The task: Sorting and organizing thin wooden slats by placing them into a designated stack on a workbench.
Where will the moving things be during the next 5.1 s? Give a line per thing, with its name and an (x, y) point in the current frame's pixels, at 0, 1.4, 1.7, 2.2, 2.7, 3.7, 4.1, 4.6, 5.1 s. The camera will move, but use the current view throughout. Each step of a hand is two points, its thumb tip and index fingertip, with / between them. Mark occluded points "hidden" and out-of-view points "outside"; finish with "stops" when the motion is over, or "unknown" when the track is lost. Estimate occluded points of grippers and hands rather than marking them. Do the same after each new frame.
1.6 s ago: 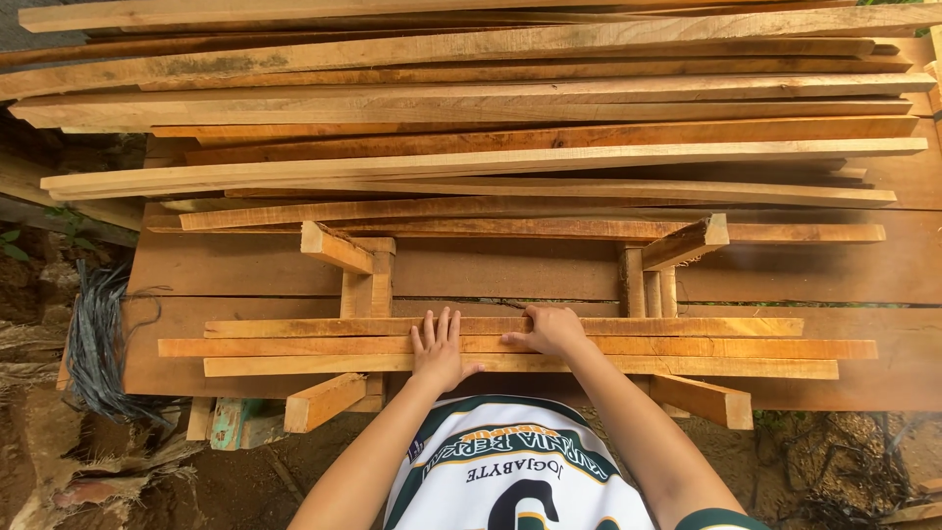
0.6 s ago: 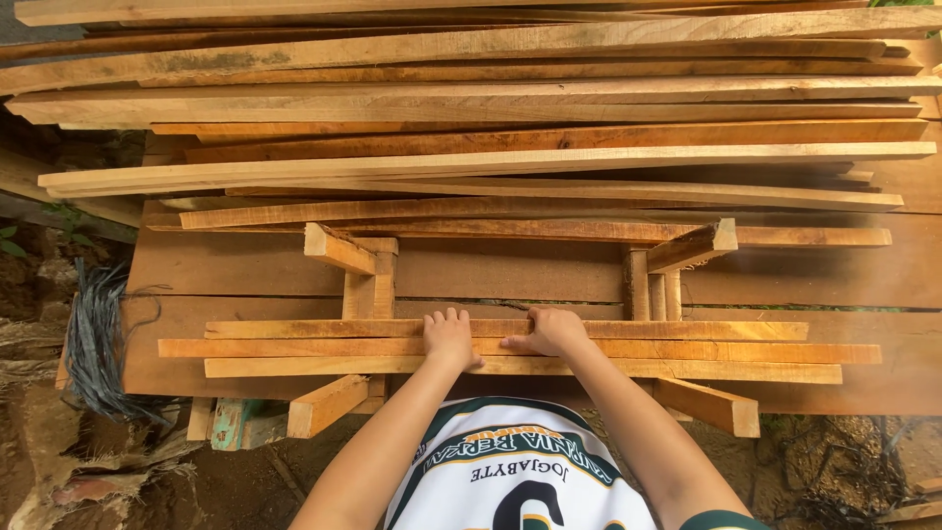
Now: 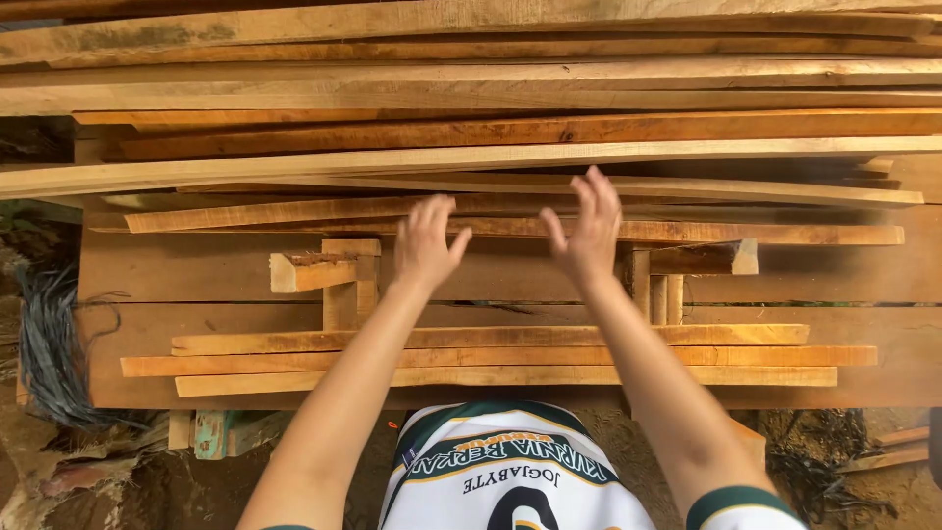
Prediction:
orange-brown wooden slat with a knot: (530, 132) (516, 167) (518, 188) (496, 290) (518, 281) (509, 312) (504, 309) (502, 302) (512, 305)
left hand: (468, 226)/(454, 202) (429, 187)/(413, 152) (455, 206)/(435, 155) (436, 316)/(412, 286) (448, 296)/(439, 274) (479, 384)/(437, 322) (476, 378)/(436, 317) stops
right hand: (544, 206)/(572, 176) (571, 192)/(592, 165) (575, 216)/(592, 177) (570, 308)/(571, 272) (540, 298)/(541, 269) (524, 318)/(534, 303) (521, 318)/(534, 301) (511, 312)/(530, 293) (499, 314)/(513, 298)

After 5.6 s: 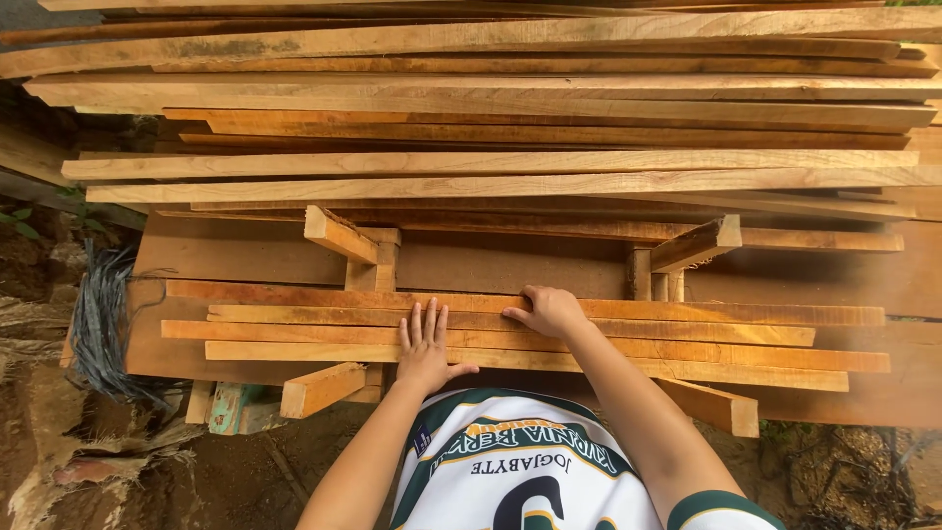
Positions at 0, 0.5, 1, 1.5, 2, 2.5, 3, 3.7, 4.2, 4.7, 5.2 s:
left hand: (479, 368)/(445, 305) (478, 371)/(443, 306) (477, 367)/(445, 305) (477, 373)/(444, 308) (433, 357)/(446, 311) (487, 383)/(455, 318) (439, 359)/(457, 311) (440, 371)/(454, 312) (447, 376)/(453, 313) (440, 372)/(452, 320) (439, 362)/(458, 330)
right hand: (508, 314)/(525, 303) (510, 318)/(516, 293) (503, 312)/(519, 303) (492, 324)/(521, 306) (493, 335)/(522, 307) (520, 366)/(535, 315) (522, 385)/(534, 318) (546, 377)/(532, 320) (547, 379)/(533, 323) (545, 380)/(532, 327) (541, 372)/(534, 353)

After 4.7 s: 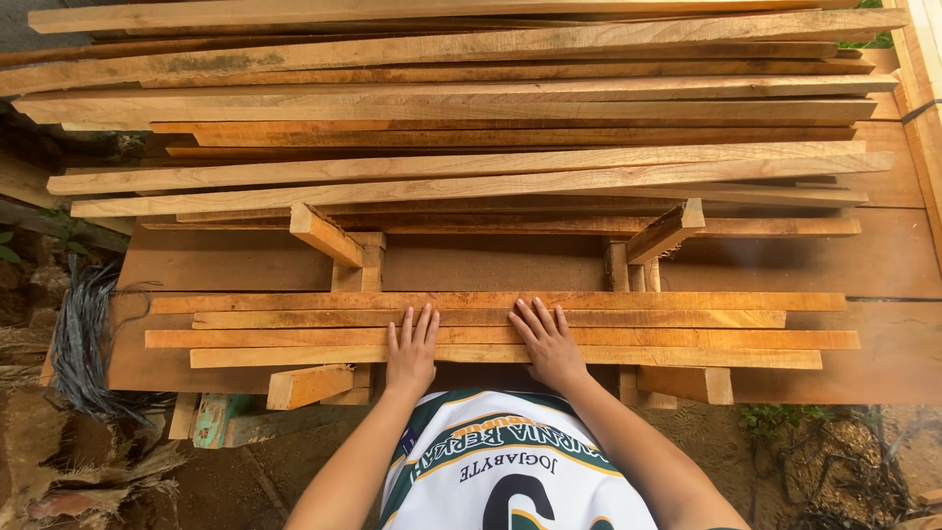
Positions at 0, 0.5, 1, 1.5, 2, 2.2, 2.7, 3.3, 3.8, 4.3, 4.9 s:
left hand: (425, 365)/(435, 313) (425, 357)/(441, 322) (455, 362)/(437, 321) (456, 357)/(440, 319) (458, 353)/(438, 317) (458, 351)/(438, 315) (452, 356)/(439, 319) (450, 373)/(439, 320) (458, 386)/(439, 322) (476, 355)/(441, 316) (478, 355)/(461, 284)
right hand: (529, 367)/(512, 314) (524, 358)/(516, 339) (510, 344)/(527, 297) (509, 340)/(531, 293) (507, 337)/(528, 291) (508, 334)/(527, 289) (507, 335)/(531, 292) (502, 357)/(531, 312) (502, 359)/(530, 314) (533, 344)/(565, 293) (533, 345)/(557, 285)

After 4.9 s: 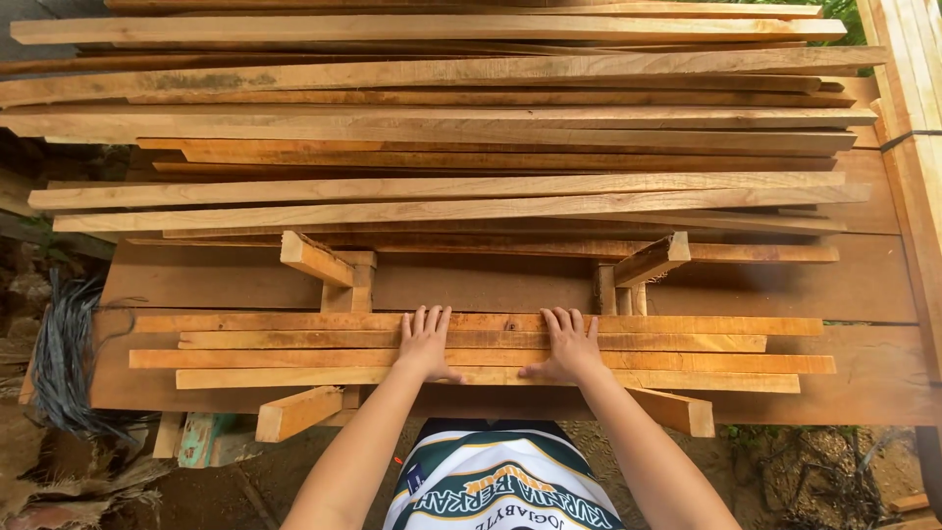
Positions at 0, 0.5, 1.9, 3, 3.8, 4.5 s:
long pale wooden slat: (468, 206) (468, 206) (468, 206) (478, 242) (475, 351) (482, 380)
left hand: (464, 383)/(447, 310) (468, 380)/(443, 308) (428, 244)/(418, 214) (409, 267)/(403, 232) (431, 367)/(430, 345) (434, 395)/(432, 371)
right hand: (519, 373)/(543, 311) (515, 359)/(546, 306) (515, 240)/(532, 208) (557, 253)/(577, 223) (543, 369)/(547, 342) (548, 393)/(555, 372)

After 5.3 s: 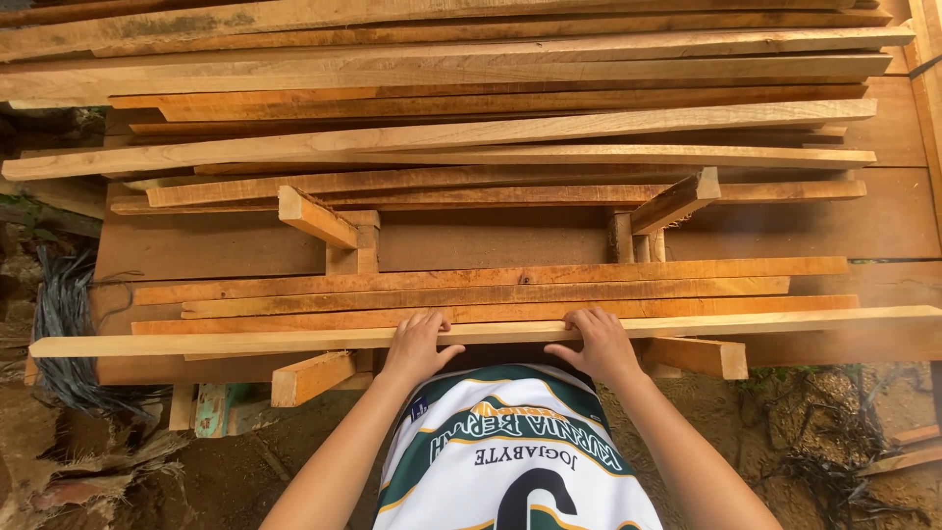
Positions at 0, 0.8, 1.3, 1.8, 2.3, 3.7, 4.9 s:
pale, slightly bowed wooden slat: (446, 134) (446, 134) (446, 134) (446, 134) (446, 134) (488, 221) (503, 310)
left hand: (457, 350)/(445, 333) (452, 348)/(454, 326) (449, 345)/(452, 325) (470, 332)/(448, 321) (451, 184)/(445, 172) (449, 235)/(444, 203) (464, 336)/(454, 304)
right hand: (553, 350)/(571, 329) (500, 304)/(508, 271) (472, 285)/(497, 271) (484, 281)/(496, 259) (523, 170)/(533, 152) (548, 236)/(556, 197) (520, 322)/(531, 300)

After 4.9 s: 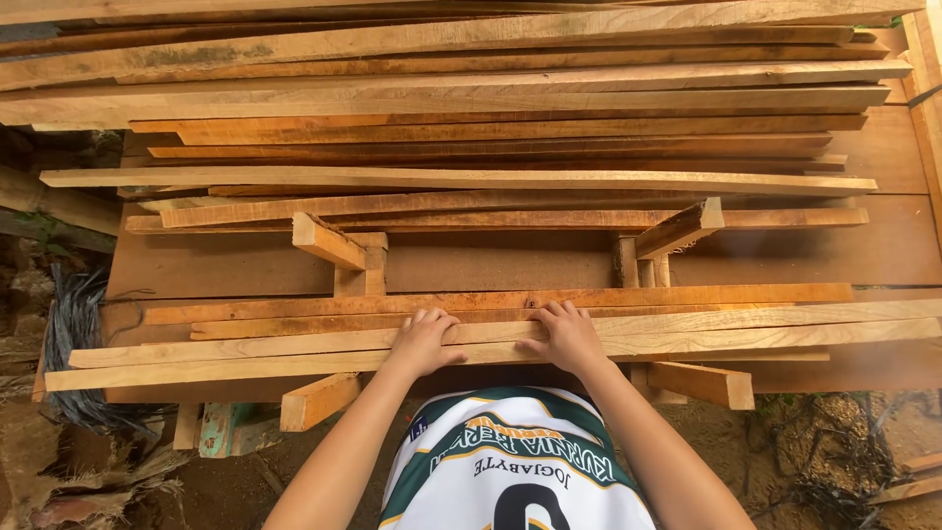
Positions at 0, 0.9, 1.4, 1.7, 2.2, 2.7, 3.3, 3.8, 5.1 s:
left hand: (465, 358)/(455, 325) (459, 367)/(463, 316) (467, 375)/(460, 329) (496, 336)/(463, 293) (478, 367)/(466, 296) (478, 366)/(468, 294) (472, 383)/(470, 324) (477, 370)/(471, 325) (479, 366)/(474, 322)
right hand: (521, 344)/(532, 322) (527, 370)/(527, 315) (528, 374)/(527, 327) (516, 359)/(527, 329) (517, 357)/(530, 330) (513, 348)/(519, 325) (504, 376)/(513, 328) (484, 307)/(509, 295) (506, 344)/(513, 316)

